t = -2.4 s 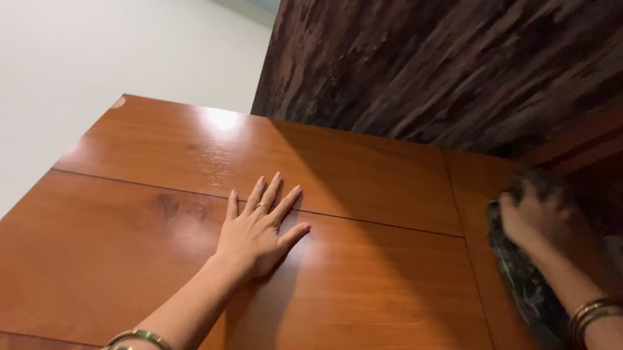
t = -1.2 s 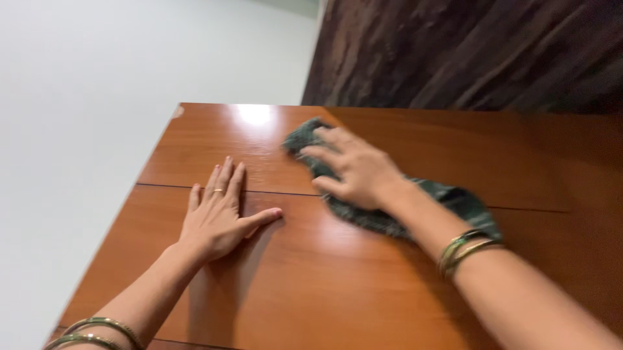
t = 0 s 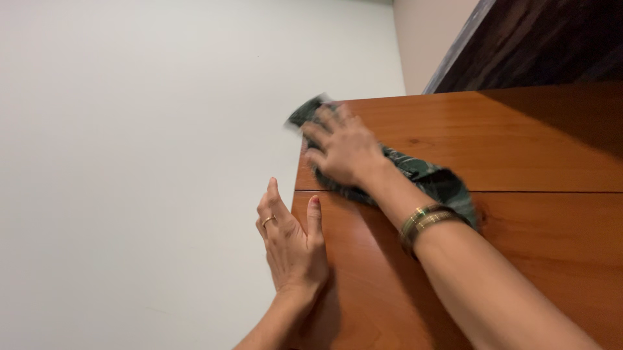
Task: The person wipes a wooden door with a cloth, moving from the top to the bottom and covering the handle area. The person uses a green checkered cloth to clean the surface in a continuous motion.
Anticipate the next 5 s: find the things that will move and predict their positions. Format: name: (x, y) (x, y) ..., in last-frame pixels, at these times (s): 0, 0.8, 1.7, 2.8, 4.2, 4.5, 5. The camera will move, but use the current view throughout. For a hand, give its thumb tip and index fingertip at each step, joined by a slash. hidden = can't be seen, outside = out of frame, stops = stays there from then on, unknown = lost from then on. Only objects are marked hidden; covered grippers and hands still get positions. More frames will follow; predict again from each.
green checkered cloth: (375, 167) (450, 201) outside outside outside outside outside
left hand: (318, 199)/(271, 180) (370, 238)/(343, 182) (585, 286)/(537, 219) outside/(615, 233) (580, 349)/(497, 222) (411, 305)/(329, 237) (347, 286)/(287, 266)
right hand: (305, 158)/(304, 127) (391, 174)/(391, 136) (610, 226)/(608, 183) outside outside outside (622, 216)/outside

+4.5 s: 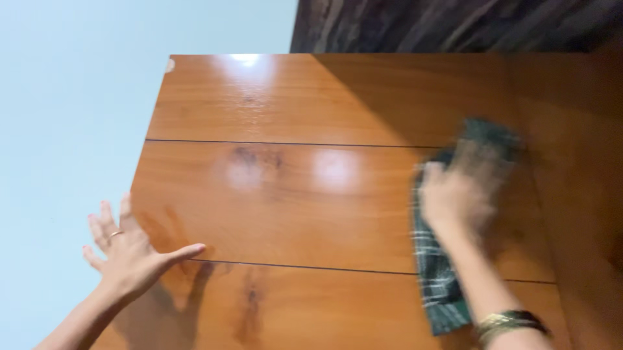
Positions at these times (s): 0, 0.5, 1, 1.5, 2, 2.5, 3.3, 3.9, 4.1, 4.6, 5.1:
green checkered cloth: (453, 219) (403, 217) (212, 201) (138, 232) (136, 268) (204, 261) (223, 262) (455, 247) (392, 259) (515, 288) outside
left hand: (199, 252)/(125, 193) (145, 237)/(99, 221) (125, 237)/(96, 243) (57, 227)/(21, 210) (72, 242)/(29, 208) (108, 254)/(88, 209) (118, 255)/(110, 213) (129, 262)/(127, 222) (150, 259)/(132, 225) (381, 334)/(377, 257) outside/(466, 287)
right hand: (436, 166)/(480, 145) (377, 174)/(391, 138) (175, 184)/(177, 145) (71, 249)/(53, 218) (97, 269)/(88, 231) (190, 224)/(209, 182) (194, 252)/(189, 207) (433, 185)/(468, 162) (371, 247)/(358, 205) (470, 249)/(480, 200) outside

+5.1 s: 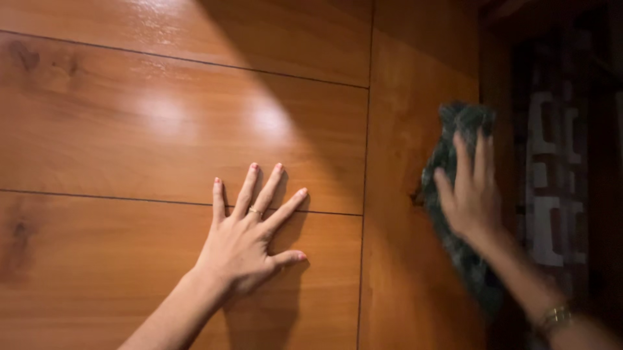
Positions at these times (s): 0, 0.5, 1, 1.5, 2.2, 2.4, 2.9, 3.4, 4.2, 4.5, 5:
green checkered cloth: (459, 199) (406, 249) (374, 271) (327, 267) (428, 222) (454, 265) (469, 260) outside (357, 309) outside (199, 290)
left hand: (306, 257)/(304, 191) (305, 264)/(299, 187) (108, 306)/(57, 219) outside/(101, 234) outside/(285, 247) outside/(304, 254) outside/(313, 258) outside/(313, 268) outside outside outside
right hand: (437, 174)/(461, 137) (372, 211)/(399, 169) (362, 233)/(398, 207) (306, 228)/(320, 186) (404, 178)/(431, 145) (430, 224)/(460, 194) (438, 223)/(457, 184) outside/(450, 320) (319, 285)/(325, 234) outside/(170, 315) (161, 251)/(196, 199)

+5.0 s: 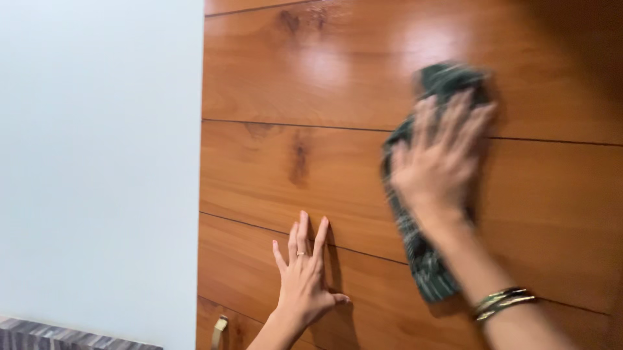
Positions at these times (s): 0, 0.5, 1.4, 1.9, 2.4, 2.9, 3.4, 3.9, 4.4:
green checkered cloth: (430, 180) (437, 192) (223, 141) (231, 147) (316, 218) (270, 229) (415, 278) (252, 222) (510, 216)
left hand: (348, 304)/(319, 216) (237, 227)/(188, 179) (200, 228)/(201, 216) (202, 232)/(202, 219) (200, 242)/(199, 233) (208, 243)/(205, 232) stops
right hand: (395, 144)/(432, 95) (402, 169)/(446, 119) (191, 144)/(178, 103) (210, 138)/(197, 99) (301, 216)/(292, 177) (256, 213)/(245, 184) (404, 299)/(384, 262) (220, 234)/(197, 210) (512, 165)/(565, 137)

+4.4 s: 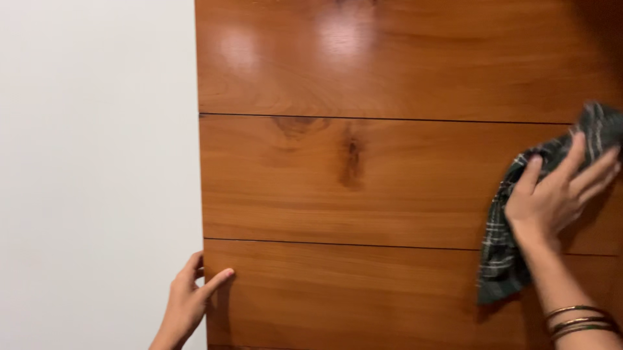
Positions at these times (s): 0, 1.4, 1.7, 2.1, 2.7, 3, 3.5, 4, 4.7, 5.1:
green checkered cloth: (531, 199) outside outside outside (590, 341) (605, 316) (477, 307) (416, 296) outside (482, 348)
left hand: (228, 269)/(216, 251) outside/(508, 257) outside/(514, 255) outside/(519, 256) (474, 328)/(490, 247) (428, 331)/(418, 244) (396, 348)/(369, 250) (378, 347)/(333, 253) outside/(338, 275) (224, 345)/(195, 269)
right hand: (528, 155)/(573, 128) outside outside outside (552, 343)/(538, 317) (561, 329)/(587, 288) (437, 315)/(447, 275) (382, 294)/(387, 258) outside/(380, 337) (452, 344)/(480, 311)

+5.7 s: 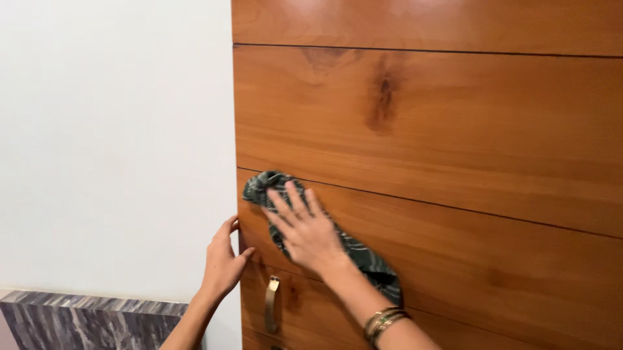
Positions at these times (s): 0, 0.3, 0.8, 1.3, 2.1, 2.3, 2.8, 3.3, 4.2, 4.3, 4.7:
green checkered cloth: (316, 235) (478, 270) (316, 266) (432, 262) (321, 269) (384, 301) (344, 280) (387, 226) outside outside outside
left hand: (252, 249)/(235, 215) (249, 245)/(240, 219) (241, 249)/(247, 213) (241, 260)/(252, 233) (229, 271)/(226, 233) (236, 271)/(241, 236) (233, 278)/(231, 227) (316, 267)/(300, 214) outside/(447, 259) outside/(450, 258) outside/(456, 257)
right hand: (287, 231)/(269, 203) (445, 270)/(476, 237) (287, 267)/(272, 260) (405, 259)/(411, 225) (290, 277)/(278, 268) (358, 304)/(344, 297) (319, 285)/(297, 272) (365, 216)/(362, 185) outside outside outside

